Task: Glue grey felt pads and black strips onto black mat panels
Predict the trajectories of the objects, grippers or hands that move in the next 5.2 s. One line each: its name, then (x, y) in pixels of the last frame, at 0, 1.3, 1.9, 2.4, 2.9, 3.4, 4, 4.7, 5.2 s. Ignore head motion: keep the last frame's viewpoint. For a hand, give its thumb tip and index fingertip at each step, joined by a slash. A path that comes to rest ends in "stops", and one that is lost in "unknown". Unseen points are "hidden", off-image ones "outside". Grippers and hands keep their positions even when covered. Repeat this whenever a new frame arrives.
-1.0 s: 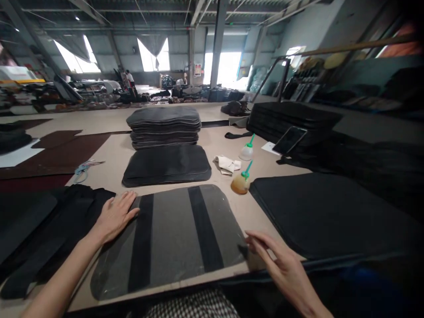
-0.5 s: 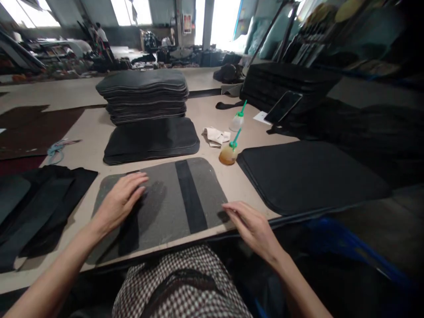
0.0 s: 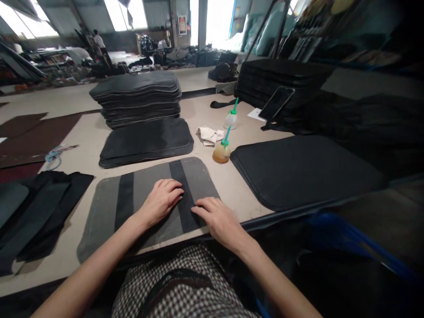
black fabric mat panel: (301, 170) (301, 170) (301, 170) (299, 168) (301, 166) (308, 166) (292, 178) (265, 188) (254, 190)
left hand: (181, 197)/(185, 193) (178, 171)/(179, 167) (178, 162)/(176, 159) (203, 180)/(205, 172) (211, 185)/(214, 178) (222, 190)/(225, 183) (255, 182)/(246, 186) (234, 186)/(227, 178) (212, 179)/(207, 179)
right hand: (204, 215)/(192, 210) (206, 215)/(193, 210) (256, 191)/(261, 177) (276, 190)/(270, 186) (279, 188)/(282, 186) (300, 183)/(296, 185) (245, 211)/(250, 213) (342, 187)/(355, 188) outside/(399, 192)

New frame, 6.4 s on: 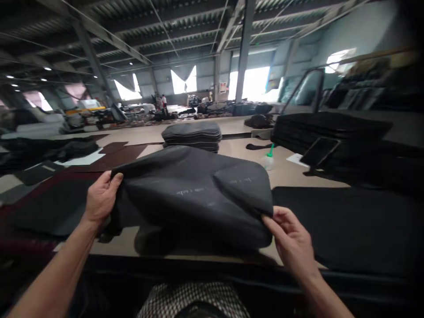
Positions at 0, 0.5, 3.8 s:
black fabric mat panel: (192, 196) (43, 180) outside
left hand: (124, 175)/(123, 174) outside outside
right hand: (264, 218)/(267, 212) (153, 236)/(147, 232) (108, 173)/(112, 171)

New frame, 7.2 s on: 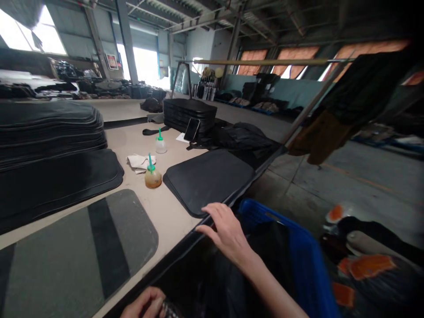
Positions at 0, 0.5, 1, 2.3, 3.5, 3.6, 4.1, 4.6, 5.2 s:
black fabric mat panel: (211, 179) (207, 177) (200, 230) (205, 268) hidden hidden hidden hidden hidden
right hand: (198, 226)/(202, 214) (211, 214)/(200, 206) (187, 297)/(179, 295) (300, 201)/(293, 198) unknown

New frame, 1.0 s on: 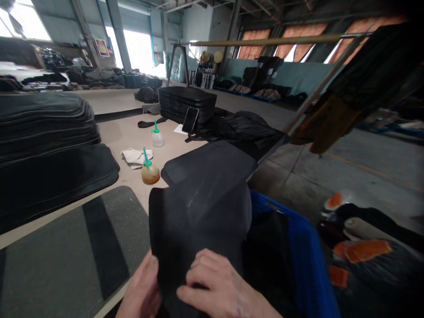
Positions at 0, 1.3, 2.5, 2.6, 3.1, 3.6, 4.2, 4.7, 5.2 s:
black fabric mat panel: (200, 231) (206, 273) hidden hidden hidden hidden hidden hidden (7, 313)
left hand: (158, 259)/(170, 244) (118, 266)/(124, 252) unknown
right hand: (188, 302)/(179, 299) (312, 198)/(302, 194) unknown

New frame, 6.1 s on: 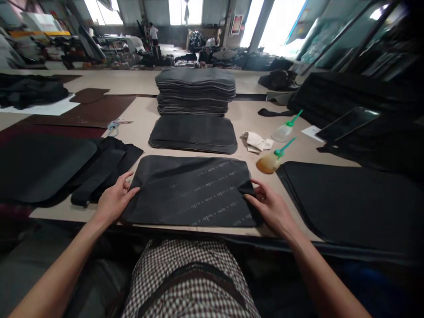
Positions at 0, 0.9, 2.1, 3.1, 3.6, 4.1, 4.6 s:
black fabric mat panel: (191, 192) (193, 191) (195, 192) (201, 195) (201, 197) (199, 195) (196, 192)
left hand: (139, 188)/(132, 173) (142, 187)/(137, 173) (143, 188)/(138, 174) (141, 189)/(139, 176) (141, 189)/(139, 176) (140, 190)/(138, 177) (169, 193)/(173, 175)

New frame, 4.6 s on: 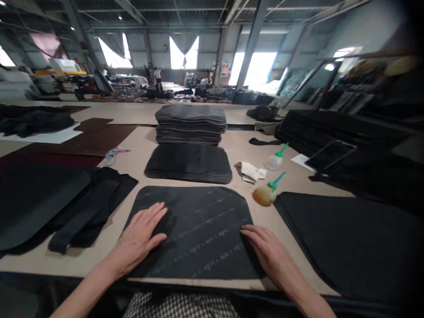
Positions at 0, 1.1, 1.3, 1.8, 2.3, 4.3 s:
left hand: (161, 233)/(166, 210) (169, 240)/(177, 215) (167, 219)/(171, 198) (154, 203)/(152, 188) (165, 242)/(164, 216) (141, 200)/(139, 199)
right hand: (254, 239)/(241, 233) (228, 206)/(227, 192) (215, 207)/(216, 191) (215, 207)/(220, 191) (216, 207)/(223, 192) (246, 209)/(244, 212)

